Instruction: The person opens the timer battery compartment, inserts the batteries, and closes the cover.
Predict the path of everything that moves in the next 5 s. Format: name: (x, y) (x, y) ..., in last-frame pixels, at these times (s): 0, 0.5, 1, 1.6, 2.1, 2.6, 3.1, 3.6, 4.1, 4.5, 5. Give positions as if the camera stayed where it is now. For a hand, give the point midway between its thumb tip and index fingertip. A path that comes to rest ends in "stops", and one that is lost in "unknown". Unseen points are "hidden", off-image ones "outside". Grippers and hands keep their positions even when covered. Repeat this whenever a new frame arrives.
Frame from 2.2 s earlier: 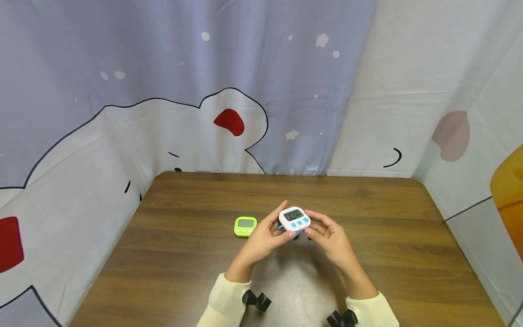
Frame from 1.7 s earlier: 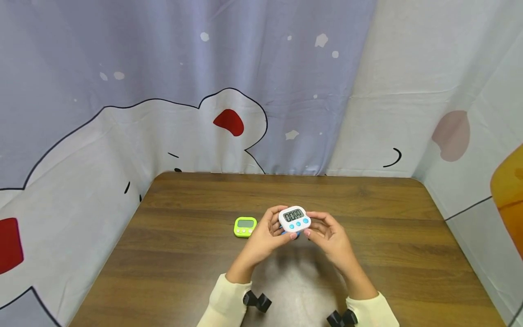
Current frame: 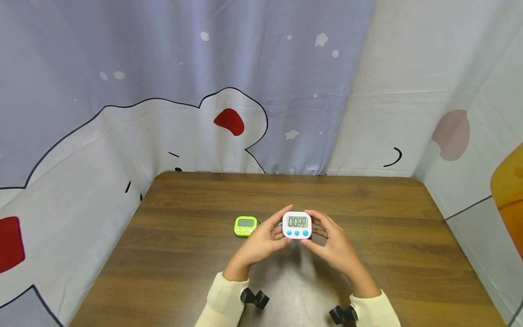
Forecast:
white digital timer: (297, 225) (299, 228) (317, 227) (344, 230) (345, 230) (344, 232) (346, 234) (344, 236) (349, 230) stops
blue digital timer: (289, 230) (289, 230) (289, 230) (289, 230) (289, 230) (289, 230) (289, 230) (289, 230) (292, 231) (297, 213) (299, 203)
left hand: (289, 222) (292, 224) (291, 223) (291, 223) (288, 222) (286, 221) (286, 221) (286, 221) (290, 224) (294, 205) (297, 198)
right hand: (300, 225) (302, 228) (319, 227) (344, 228) (345, 227) (345, 229) (346, 230) (345, 233) (342, 220) (324, 213) (307, 207)

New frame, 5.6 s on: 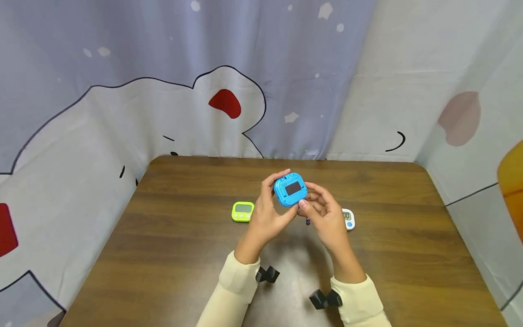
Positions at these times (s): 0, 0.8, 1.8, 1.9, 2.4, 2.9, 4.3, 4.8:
blue digital timer: (290, 190) (302, 193) (304, 203) (304, 202) (308, 204) stops
blue battery cover: (294, 199) (310, 198) (314, 204) (315, 203) (318, 204) stops
left hand: (288, 189) (293, 188) (294, 199) stops
right hand: (299, 193) (311, 190) (309, 204) (310, 205) (308, 201) (309, 202) (310, 191) (312, 193)

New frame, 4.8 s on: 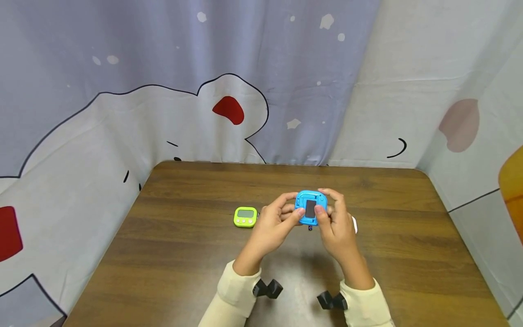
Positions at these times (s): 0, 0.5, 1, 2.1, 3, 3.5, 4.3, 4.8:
blue digital timer: (311, 208) (306, 207) (307, 206) (305, 205) (304, 204) (296, 198) stops
blue battery cover: (322, 207) (323, 204) (324, 204) (322, 204) (321, 203) (320, 201) (291, 235) (291, 239)
left hand: (300, 203) (297, 203) (298, 202) (296, 200) (294, 200) (286, 194) stops
right hand: (315, 198) (314, 197) (320, 198) (322, 202) (319, 202) (319, 200) (290, 231) (289, 236)

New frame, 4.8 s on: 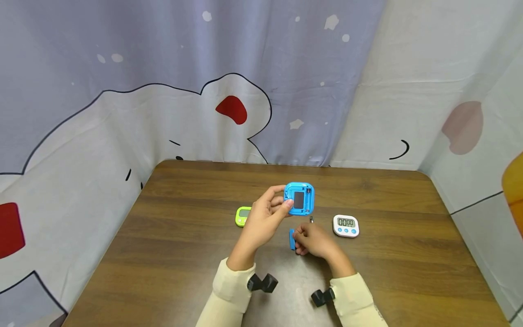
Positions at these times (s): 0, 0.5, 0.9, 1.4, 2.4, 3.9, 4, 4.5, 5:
right hand: (291, 236) (292, 238) (293, 239) (296, 233) (305, 215) (308, 222) (307, 222) (304, 221) (310, 206)

